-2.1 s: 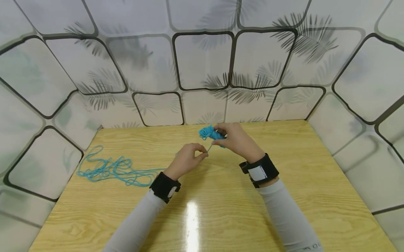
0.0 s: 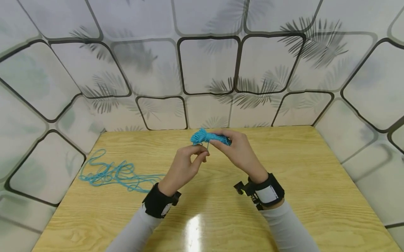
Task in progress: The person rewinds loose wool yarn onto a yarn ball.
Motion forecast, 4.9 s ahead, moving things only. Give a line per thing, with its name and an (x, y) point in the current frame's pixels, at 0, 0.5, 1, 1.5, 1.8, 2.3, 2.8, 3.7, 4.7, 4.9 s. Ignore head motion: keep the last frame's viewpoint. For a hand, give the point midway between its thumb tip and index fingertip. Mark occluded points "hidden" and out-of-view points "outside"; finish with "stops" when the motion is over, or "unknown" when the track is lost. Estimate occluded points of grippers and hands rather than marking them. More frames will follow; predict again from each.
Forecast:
blue yarn ball with loose strand: (211, 138) (206, 150) (207, 165) (217, 150) (216, 138) (215, 134) (211, 142) (212, 158) (219, 133) (218, 132)
left hand: (209, 154) (206, 149) (203, 145) (209, 154) (209, 153) (210, 153) (210, 151) (207, 150) (213, 153) (213, 152)
right hand: (210, 137) (205, 152) (205, 166) (210, 152) (217, 138) (216, 134) (212, 141) (209, 158) (220, 132) (219, 132)

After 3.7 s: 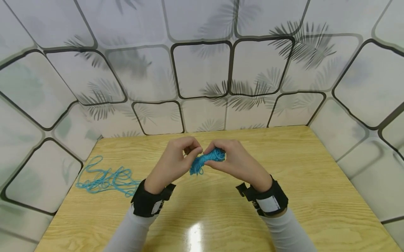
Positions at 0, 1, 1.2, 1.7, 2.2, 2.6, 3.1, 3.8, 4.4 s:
blue yarn ball with loose strand: (207, 160) (213, 135) (211, 134) (201, 153) (202, 161) (210, 149) (212, 135) (207, 132) (205, 158)
left hand: (202, 152) (208, 155) (208, 154) (203, 151) (197, 147) (201, 152) (207, 155) (205, 143) (199, 146)
right hand: (204, 160) (213, 134) (213, 134) (201, 152) (200, 162) (203, 151) (211, 136) (209, 133) (204, 159)

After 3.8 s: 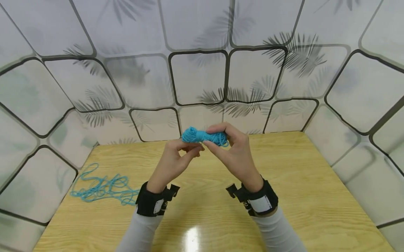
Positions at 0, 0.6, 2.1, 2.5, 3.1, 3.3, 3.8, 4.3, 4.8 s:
blue yarn ball with loose strand: (205, 137) (202, 163) (208, 141) (206, 138) (204, 142) (201, 153) (204, 163) (210, 148) (209, 138)
left hand: (202, 148) (197, 151) (208, 158) (209, 157) (206, 155) (200, 153) (197, 153) (204, 155) (207, 156)
right hand: (206, 138) (201, 164) (207, 141) (208, 137) (208, 140) (205, 152) (202, 162) (206, 147) (212, 137)

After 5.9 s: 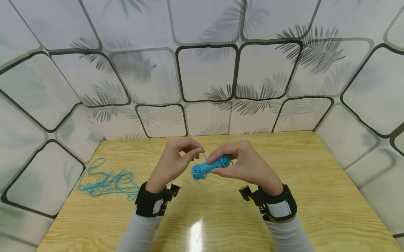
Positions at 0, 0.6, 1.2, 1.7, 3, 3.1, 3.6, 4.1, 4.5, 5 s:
blue yarn ball with loose strand: (211, 166) (216, 141) (215, 140) hidden (220, 136) (219, 135) (211, 160) (216, 174) (220, 157) (220, 141)
left hand: (203, 151) (212, 154) (218, 157) (208, 152) (218, 157) (218, 157) (213, 156) (209, 155) (212, 158) (215, 158)
right hand: (210, 166) (215, 142) (221, 140) unknown

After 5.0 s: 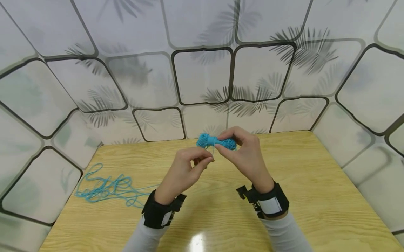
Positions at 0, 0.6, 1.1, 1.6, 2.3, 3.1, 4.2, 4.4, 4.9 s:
blue yarn ball with loose strand: (217, 142) (209, 148) (211, 172) (217, 170) (221, 138) (215, 162) (221, 150) (222, 142) (216, 143)
left hand: (213, 160) (213, 158) (210, 160) (206, 158) (219, 164) (216, 163) (210, 158) (213, 160) (219, 166)
right hand: (217, 144) (217, 150) (214, 168) (215, 170) (223, 137) (219, 160) (217, 152) (218, 141) (218, 141)

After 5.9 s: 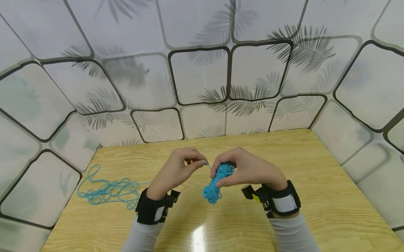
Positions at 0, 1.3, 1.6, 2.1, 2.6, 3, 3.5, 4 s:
blue yarn ball with loose strand: (218, 182) (220, 145) (218, 143) (216, 148) (217, 184) (220, 176) (221, 156) (224, 145)
left hand: (207, 163) (215, 167) (218, 169) (217, 169) (209, 166) (204, 164) (209, 168) (212, 171)
right hand: (214, 180) (216, 145) (219, 144) (221, 148) (215, 182) (215, 177) (216, 158) (220, 145)

